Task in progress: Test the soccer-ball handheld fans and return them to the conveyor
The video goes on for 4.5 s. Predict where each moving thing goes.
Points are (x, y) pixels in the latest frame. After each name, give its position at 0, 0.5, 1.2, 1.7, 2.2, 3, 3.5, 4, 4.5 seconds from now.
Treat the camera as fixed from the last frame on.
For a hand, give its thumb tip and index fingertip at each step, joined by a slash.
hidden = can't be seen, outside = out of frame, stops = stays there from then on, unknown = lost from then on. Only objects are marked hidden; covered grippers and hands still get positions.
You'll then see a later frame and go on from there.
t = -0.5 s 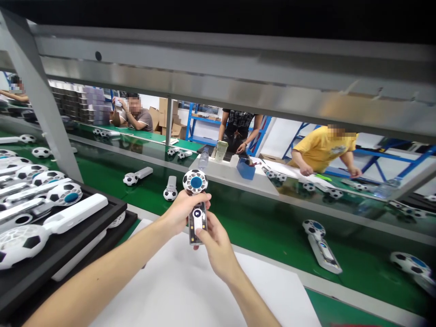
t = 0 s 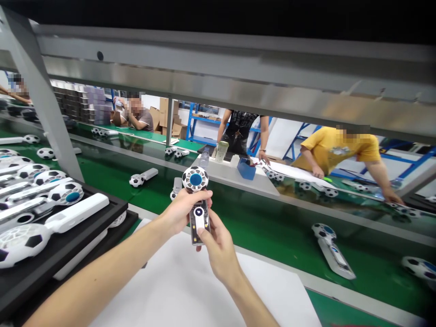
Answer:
soccer-ball handheld fan: (198, 206) (198, 206) (199, 208) (201, 210) (198, 208) (199, 208) (200, 207) (208, 207) (233, 198)
left hand: (213, 192)/(208, 199) (213, 190)/(208, 198) (215, 193)/(210, 199) (217, 195)/(211, 200) (214, 192)/(210, 199) (214, 193)/(208, 198) (216, 193)/(209, 199) (222, 197)/(217, 194) (250, 172)/(230, 146)
right hand: (199, 225)/(199, 206) (200, 224)/(200, 204) (202, 223)/(198, 209) (202, 225)/(200, 211) (199, 229)/(198, 206) (199, 230)/(198, 208) (200, 229)/(199, 208) (208, 225)/(207, 206) (230, 224)/(226, 196)

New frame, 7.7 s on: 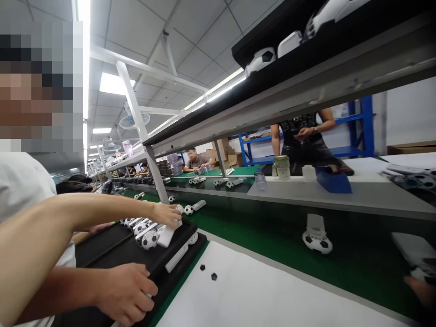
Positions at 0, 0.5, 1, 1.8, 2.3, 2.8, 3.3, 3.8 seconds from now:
soccer-ball handheld fan: (168, 230) (178, 222) hidden hidden hidden hidden hidden hidden
soccer-ball handheld fan: hidden hidden outside outside (429, 225) (378, 220) (359, 226) (360, 234)
soccer-ball handheld fan: (316, 233) (316, 233) (316, 233) (364, 204) (275, 184) (239, 179) (238, 188) (235, 185)
left hand: (180, 223)/(180, 223) (190, 214)/(189, 209) (246, 198)/(244, 197) (355, 219)/(350, 211) (290, 203)/(288, 195) (264, 203)/(265, 183) (258, 216)/(262, 197) (259, 214)/(258, 190)

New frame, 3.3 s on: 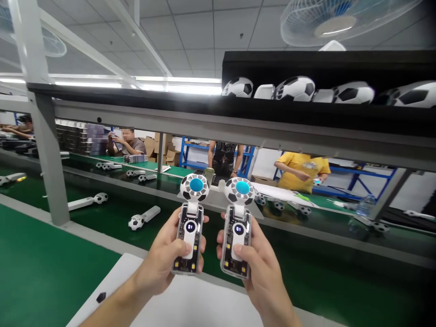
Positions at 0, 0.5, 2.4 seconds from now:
soccer-ball handheld fan: (238, 228) (236, 229) (234, 246)
soccer-ball handheld fan: (190, 224) (187, 217) (181, 229)
left hand: (194, 243)/(199, 217) (196, 243)/(197, 209) (196, 230)/(191, 227)
right hand: (231, 240)/(230, 212) (232, 243)/(237, 211) (227, 232)/(230, 233)

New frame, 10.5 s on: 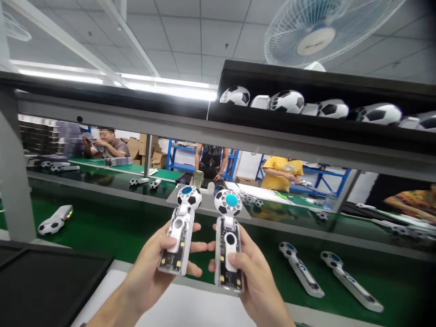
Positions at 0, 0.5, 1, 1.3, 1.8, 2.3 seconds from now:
soccer-ball handheld fan: (229, 240) (221, 236) (216, 236) (216, 236) (217, 238) (218, 239)
left hand: (180, 235)/(189, 220) (185, 248)/(192, 222) (188, 250)/(189, 219) (186, 251)/(192, 223) (189, 253)/(191, 219) (190, 254)/(193, 222)
right hand: (225, 248)/(223, 220) (223, 248)/(228, 216) stops

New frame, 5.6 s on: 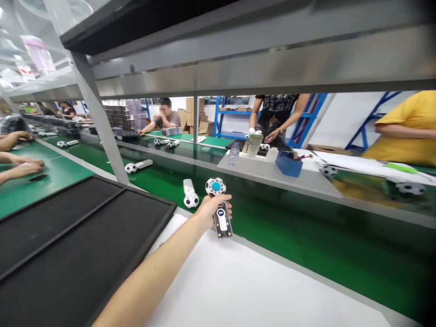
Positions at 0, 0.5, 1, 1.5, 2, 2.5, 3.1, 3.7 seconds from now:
soccer-ball handheld fan: (220, 208) (224, 207) (225, 209) (235, 215) (235, 212) (241, 214) (288, 220) (341, 237)
soccer-ball handheld fan: hidden hidden (349, 236) (344, 250) stops
soccer-ball handheld fan: (190, 193) (190, 193) (190, 193) (190, 193) (190, 193) (190, 193) (235, 212) (272, 220)
left hand: (229, 196)/(231, 200) (233, 197)/(233, 201) (239, 199)/(235, 202) (256, 207)/(248, 209) (257, 204)/(249, 215) (249, 196)/(246, 203) (245, 238)/(251, 221) (246, 172)/(256, 183)

